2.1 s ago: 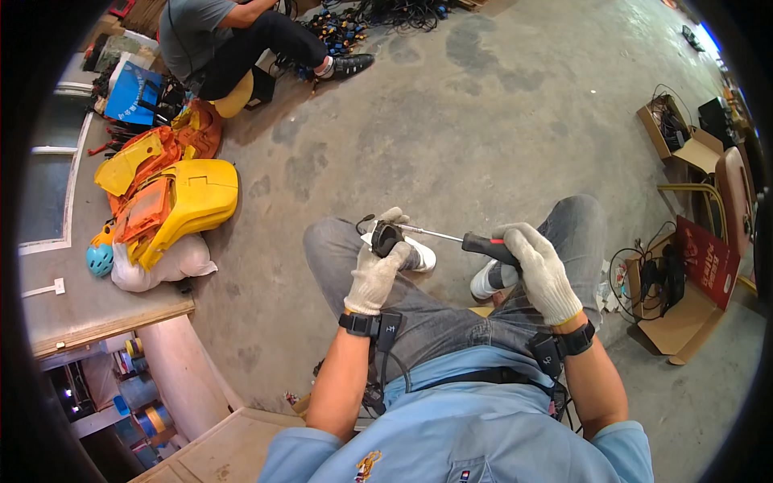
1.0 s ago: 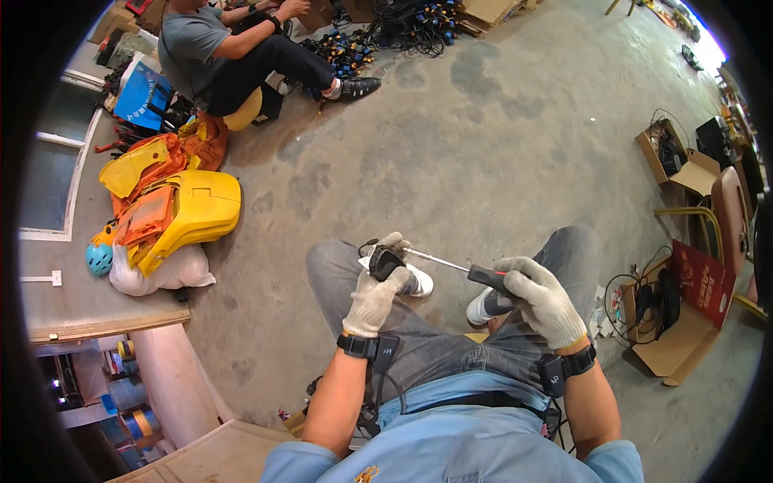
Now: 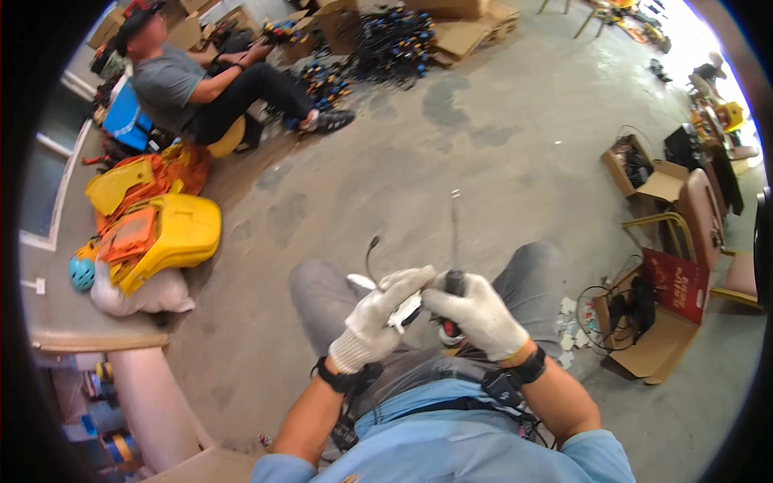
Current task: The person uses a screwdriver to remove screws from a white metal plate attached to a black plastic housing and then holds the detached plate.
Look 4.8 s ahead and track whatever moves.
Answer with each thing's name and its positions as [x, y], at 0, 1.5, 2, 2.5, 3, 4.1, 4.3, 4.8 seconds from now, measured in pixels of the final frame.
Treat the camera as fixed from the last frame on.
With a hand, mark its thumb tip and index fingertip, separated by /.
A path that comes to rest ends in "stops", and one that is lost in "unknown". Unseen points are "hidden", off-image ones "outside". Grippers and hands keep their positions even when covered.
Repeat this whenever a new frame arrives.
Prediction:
screwdriver with black and red handle: [455, 274] [473, 282] [467, 278] [461, 278] [464, 279] [475, 261] [481, 260] [483, 264]
black plastic housing with white metal plate and cable: [406, 312] [442, 320] [429, 314] [423, 310] [406, 308] [373, 280] [372, 289] [373, 288]
left hand: [410, 312]/[427, 273] [419, 322]/[442, 273] [434, 317]/[450, 279] [425, 322]/[442, 280] [422, 323]/[432, 282] [389, 286]/[385, 268] [383, 291]/[383, 278] [382, 289]/[384, 276]
right hand: [427, 298]/[420, 301] [453, 304]/[447, 306] [449, 303]/[444, 306] [443, 303]/[440, 309] [441, 302]/[436, 311] [460, 277]/[461, 286] [468, 274]/[473, 283] [473, 282]/[479, 289]

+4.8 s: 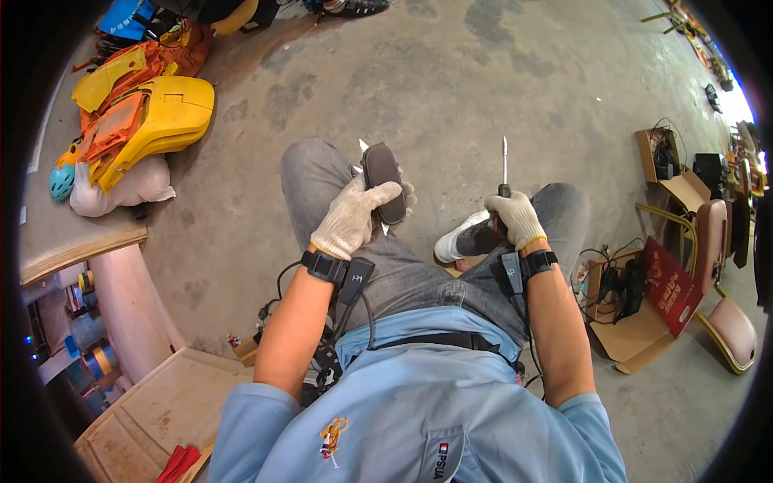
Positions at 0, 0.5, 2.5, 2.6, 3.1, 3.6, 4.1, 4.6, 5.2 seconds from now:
screwdriver with black and red handle: [505, 187] [515, 182] [483, 183] [484, 183] [480, 183] [481, 186] [484, 186] [479, 189] [472, 190]
black plastic housing with white metal plate and cable: [383, 182] [383, 183] [367, 182] [367, 182] [372, 185] stops
left hand: [395, 185]/[398, 172] [394, 189]/[399, 174] [380, 191]/[379, 172] [380, 193]/[378, 173] [381, 193]/[383, 182] [383, 194]/[387, 186] [386, 195]/[388, 188] [385, 195]/[389, 189] [380, 195]/[383, 186]
right hand: [489, 203]/[494, 212] [497, 189]/[497, 197] [470, 189]/[472, 200] [470, 189]/[471, 200] [467, 193]/[467, 204] [468, 193]/[468, 206] [470, 193]/[470, 201] [469, 195]/[474, 189] [463, 200]/[468, 184]

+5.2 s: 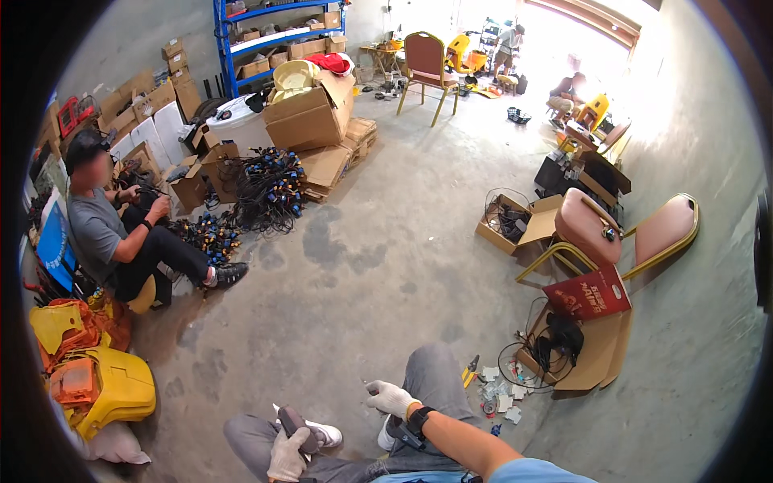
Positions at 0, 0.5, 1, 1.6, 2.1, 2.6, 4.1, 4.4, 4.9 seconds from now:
right hand: [369, 402]/[368, 387] [367, 408]/[366, 400] stops

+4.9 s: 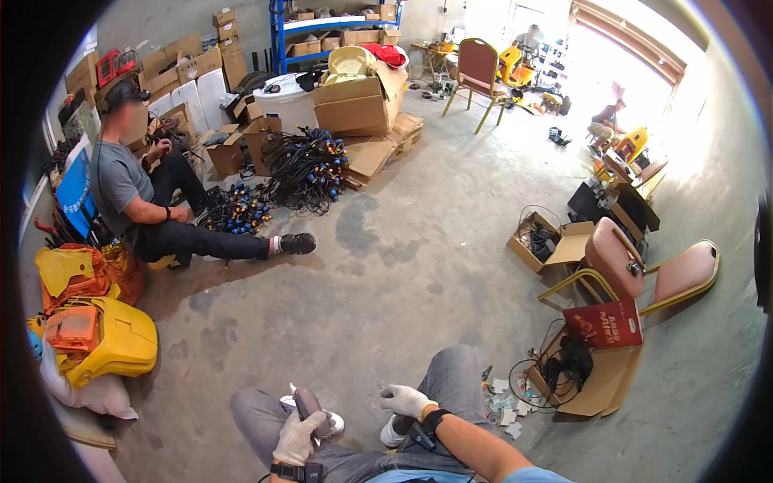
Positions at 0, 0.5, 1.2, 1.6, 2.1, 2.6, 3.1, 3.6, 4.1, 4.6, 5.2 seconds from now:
screwdriver with black and red handle: [386, 392] [385, 392] [383, 392] [383, 392] [384, 392] [385, 392] [385, 392] [381, 390] [381, 371] [378, 384] [389, 374]
black plastic housing with white metal plate and cable: [309, 411] [310, 408] [309, 411] [309, 410] [310, 409] [311, 410] [312, 409] [304, 408] [307, 404] [317, 400] [355, 404]
left hand: [320, 414]/[323, 412] [320, 416]/[317, 409] [316, 414]/[317, 407] [318, 414]/[319, 407] [318, 414]/[317, 406] [319, 417]/[317, 408] [324, 417]/[321, 409] [312, 408]/[311, 399] [313, 402]/[308, 392] [319, 402]/[319, 394] [322, 403]/[346, 403]
right hand: [381, 402]/[381, 393] [380, 402]/[380, 393] [379, 403]/[378, 394] [378, 403]/[379, 394] [379, 402]/[379, 394] [379, 402]/[379, 394] [379, 402]/[378, 394] [377, 393]/[375, 390] [383, 376]/[374, 383] [364, 397]/[363, 393] [376, 394]/[368, 384]

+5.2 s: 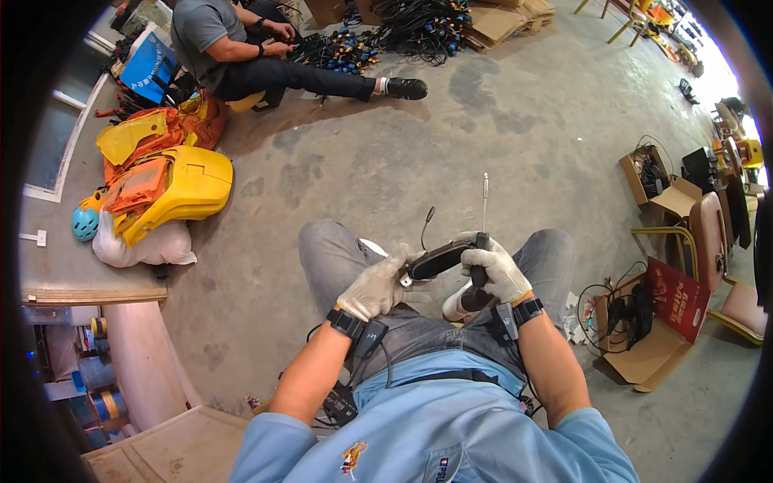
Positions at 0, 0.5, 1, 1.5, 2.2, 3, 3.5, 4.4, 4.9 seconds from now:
screwdriver with black and red handle: [483, 237] [472, 245] [460, 247] [466, 250] [460, 268] [457, 275] [451, 276] [454, 256] [463, 254]
black plastic housing with white metal plate and cable: [437, 260] [441, 283] [431, 286] [394, 248] [394, 247] [391, 251] [387, 255] [384, 250] [394, 249]
left hand: [404, 248]/[428, 255] [424, 265]/[431, 256] [435, 273]/[442, 281] [382, 229]/[409, 238] [381, 226]/[409, 236] [386, 232]/[404, 244] [379, 236]/[398, 245] [379, 229]/[395, 238] [387, 231]/[404, 238]
right hand: [463, 255]/[457, 242] [463, 268]/[459, 261] [448, 274]/[441, 261] [467, 270]/[472, 251] [480, 276]/[466, 267] [469, 280]/[456, 278] [464, 280]/[459, 289] [484, 254]/[475, 256] [501, 246]/[487, 248]

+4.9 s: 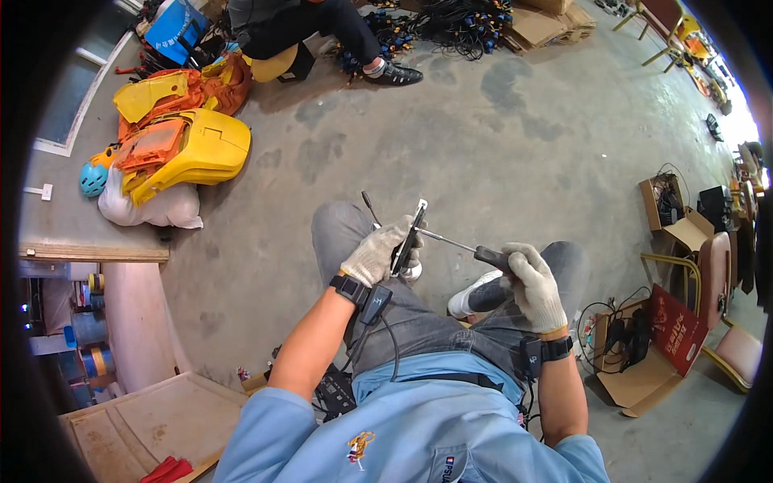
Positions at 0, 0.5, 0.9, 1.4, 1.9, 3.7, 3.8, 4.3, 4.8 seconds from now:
screwdriver with black and red handle: [478, 252] [481, 251] [485, 253] [484, 255] [484, 254] [484, 255] [484, 255] [500, 235] [477, 231]
black plastic housing with white metal plate and cable: [409, 238] [410, 239] [412, 239] [413, 240] [413, 239] [411, 240] [411, 240] [413, 239] [436, 244]
left hand: [405, 218]/[420, 228] [405, 219]/[425, 230] [409, 222]/[421, 232] [410, 223]/[419, 233] [409, 222]/[425, 232] [409, 223]/[424, 231] [410, 223]/[425, 231] [409, 224]/[424, 230] [438, 229]/[444, 243]
right hand: [518, 250]/[503, 250] [518, 252]/[508, 246] [514, 263]/[507, 261] [514, 257]/[503, 260] [512, 260]/[502, 255] [521, 254]/[509, 249] [521, 254]/[509, 250] [520, 260]/[506, 247] [453, 244]/[458, 237]

